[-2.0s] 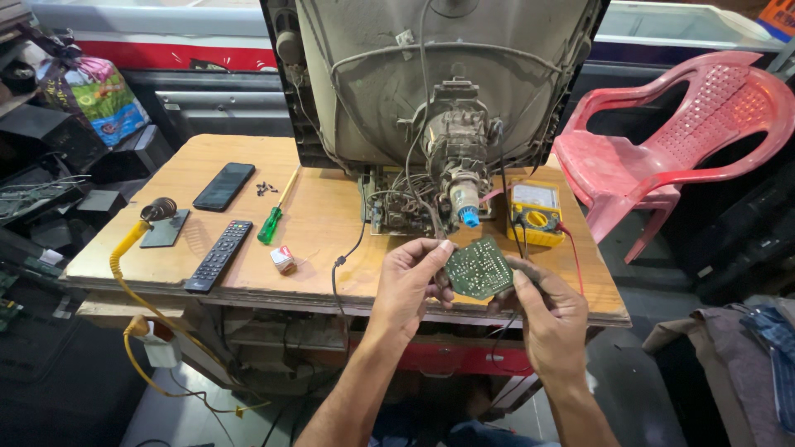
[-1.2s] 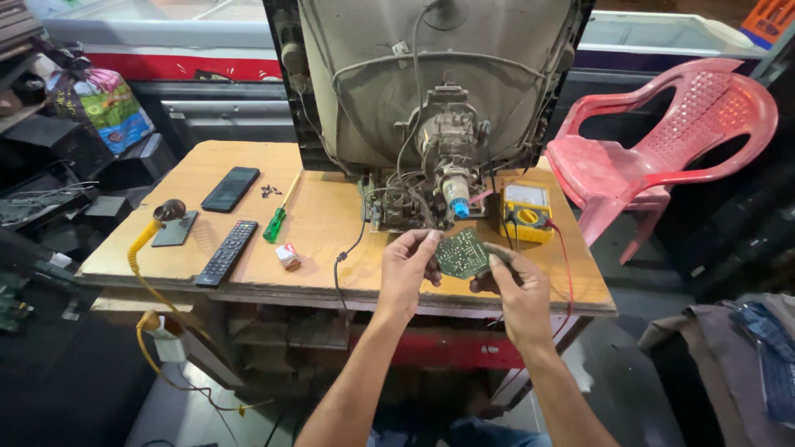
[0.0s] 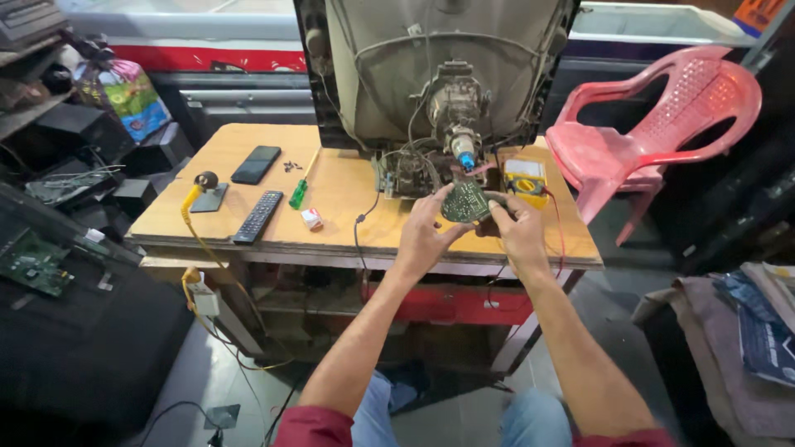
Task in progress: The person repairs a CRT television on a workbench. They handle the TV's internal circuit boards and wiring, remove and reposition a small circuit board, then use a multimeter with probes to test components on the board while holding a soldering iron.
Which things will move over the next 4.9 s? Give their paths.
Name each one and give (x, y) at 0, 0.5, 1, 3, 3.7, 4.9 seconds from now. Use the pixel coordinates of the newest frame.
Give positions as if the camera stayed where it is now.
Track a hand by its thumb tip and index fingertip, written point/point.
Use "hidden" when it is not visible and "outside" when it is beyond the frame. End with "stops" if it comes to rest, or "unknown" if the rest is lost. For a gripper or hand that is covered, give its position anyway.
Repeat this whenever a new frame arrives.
small green circuit board: (466, 202) (467, 203) (472, 207) (469, 223) (475, 209) (464, 208)
left hand: (470, 228)/(450, 185) (475, 229)/(456, 185) (474, 232)/(458, 189) (472, 245)/(460, 207) (480, 234)/(466, 192) (476, 226)/(448, 191)
right hand: (492, 203)/(483, 194) (486, 203)/(485, 193) (475, 210)/(523, 172) (494, 212)/(498, 208) (494, 210)/(500, 202) (486, 216)/(493, 204)

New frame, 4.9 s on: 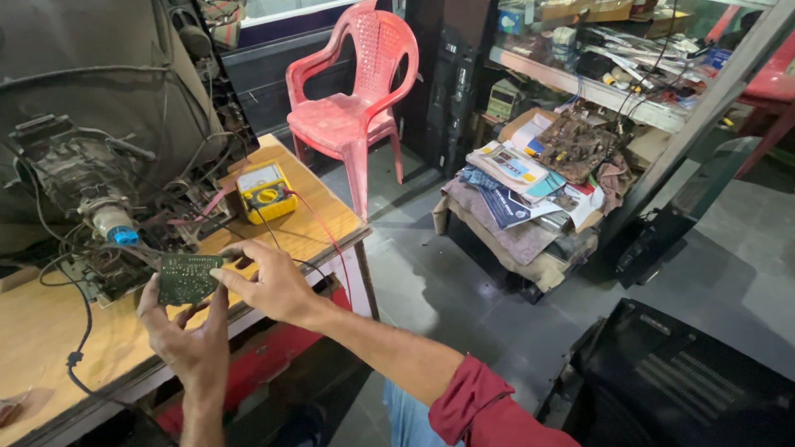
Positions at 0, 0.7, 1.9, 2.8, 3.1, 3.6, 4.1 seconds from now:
small green circuit board: (190, 279) (187, 281) (211, 264) (206, 271) (212, 266) (182, 238) (170, 220)
left hand: (223, 286)/(159, 273) (221, 286)/(156, 277) (199, 288)/(186, 272) (194, 293)/(178, 275) (199, 289)/(171, 265) (154, 259)/(141, 234) (149, 243)/(134, 223)
right hand: (218, 275)/(223, 254) (212, 278)/(217, 257) (232, 252)/(222, 233) (228, 290)/(220, 246) (232, 275)/(219, 235) (203, 247)/(195, 207) (190, 226)/(172, 188)

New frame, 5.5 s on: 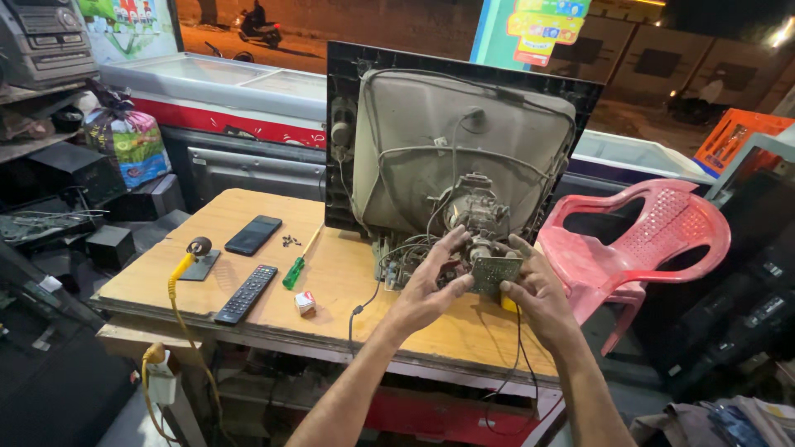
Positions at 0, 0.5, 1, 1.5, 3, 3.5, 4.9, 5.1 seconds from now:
small green circuit board: (496, 274) (495, 272) (493, 272) (490, 270) (485, 262) (481, 258) stops
left hand: (471, 279)/(462, 226) (468, 277)/(458, 224) (464, 273)/(452, 221) (459, 270)/(449, 220) (450, 258)/(438, 215) (451, 254)/(439, 215) (447, 248)/(436, 211) (446, 244)/(436, 209)
right hand: (501, 285)/(511, 240) (499, 282)/(509, 235) (493, 281)/(504, 233) (492, 283)/(504, 233) (482, 266)/(490, 225) (479, 261)/(484, 224) (483, 255)/(487, 222) (483, 252)/(485, 221)

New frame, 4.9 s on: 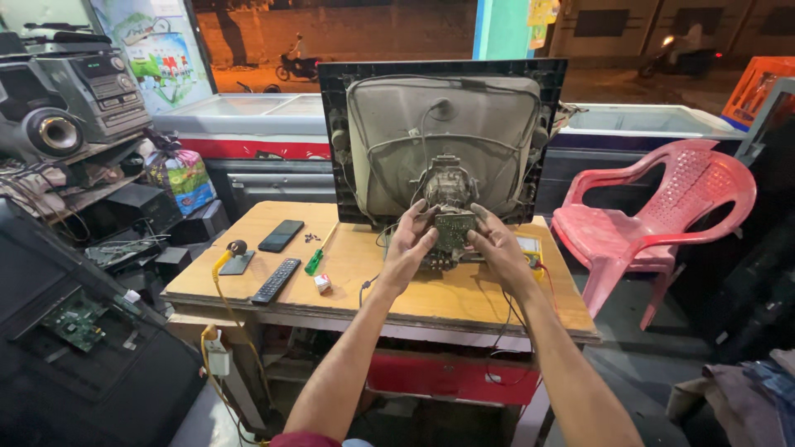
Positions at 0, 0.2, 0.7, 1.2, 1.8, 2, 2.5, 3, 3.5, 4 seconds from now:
small red and white solder wire spool: (323, 283) (323, 283) (323, 283) (323, 283) (323, 283) (323, 283) (323, 283) (332, 287) (344, 363) (580, 397)
left hand: (434, 231)/(424, 201) (433, 228)/(424, 199) (432, 230)/(423, 202) (432, 237)/(424, 207) (428, 242)/(424, 213) (405, 252)/(411, 246) (333, 289)/(320, 280) (345, 289)/(343, 281) (353, 352)/(361, 352) (599, 399)/(610, 407)
right hand: (469, 233)/(473, 206) (468, 232)/(472, 204) (467, 232)/(469, 206) (469, 241)/(470, 211) (503, 233)/(502, 215) (574, 222)/(564, 224) (452, 320)/(445, 327) (405, 319)/(405, 308) (364, 355)/(357, 346) (607, 419)/(605, 402)

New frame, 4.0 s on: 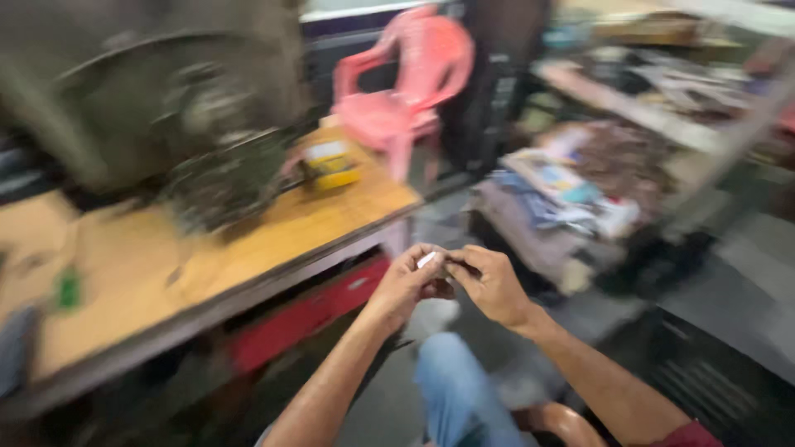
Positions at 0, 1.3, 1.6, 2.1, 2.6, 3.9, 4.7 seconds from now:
small red and white solder wire spool: (430, 263) outside outside (679, 170) (313, 272) hidden hidden
yellow soldering iron: outside outside outside outside outside outside (357, 261)
left hand: (438, 255)/(445, 257) outside outside (647, 165)/(648, 166) (320, 257)/(318, 268) outside (234, 321)/(234, 314)
right hand: (449, 266)/(443, 255) outside outside outside/(559, 441) (492, 364)/(491, 358) outside (381, 248)/(372, 243)

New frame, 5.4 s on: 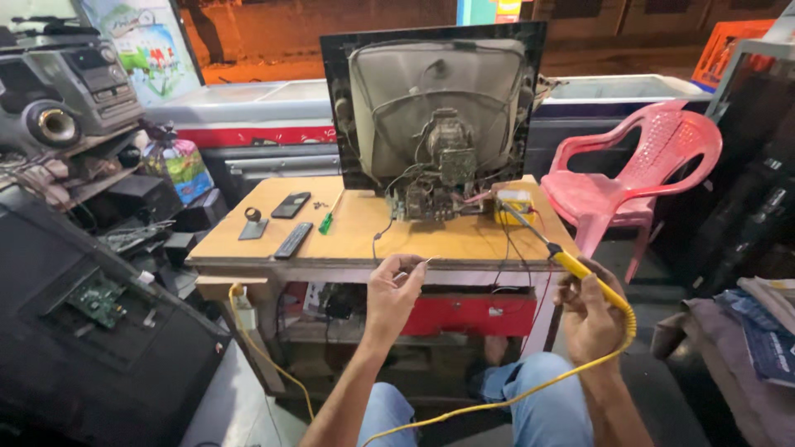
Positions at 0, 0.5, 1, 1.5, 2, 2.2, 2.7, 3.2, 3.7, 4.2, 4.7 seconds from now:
yellow soldering iron: (565, 260) (573, 219) (569, 214) (608, 292) (575, 206) (562, 199) (548, 201) (542, 196) (532, 195) stops
left hand: (423, 267)/(424, 264) (450, 186)/(445, 183) (440, 184)/(437, 181) (444, 180)/(441, 176) (443, 182)/(438, 181) (447, 181)/(441, 179) (445, 186)/(439, 184) stops
right hand: (594, 280)/(584, 263) (600, 234)/(589, 228) (612, 245)/(592, 244) (639, 311)/(623, 308) (591, 231)/(583, 219) (574, 223)/(567, 210) (562, 221)/(556, 212) (559, 219)/(556, 212) (548, 221)/(548, 214) (542, 218)/(543, 211) (538, 221)/(539, 213)

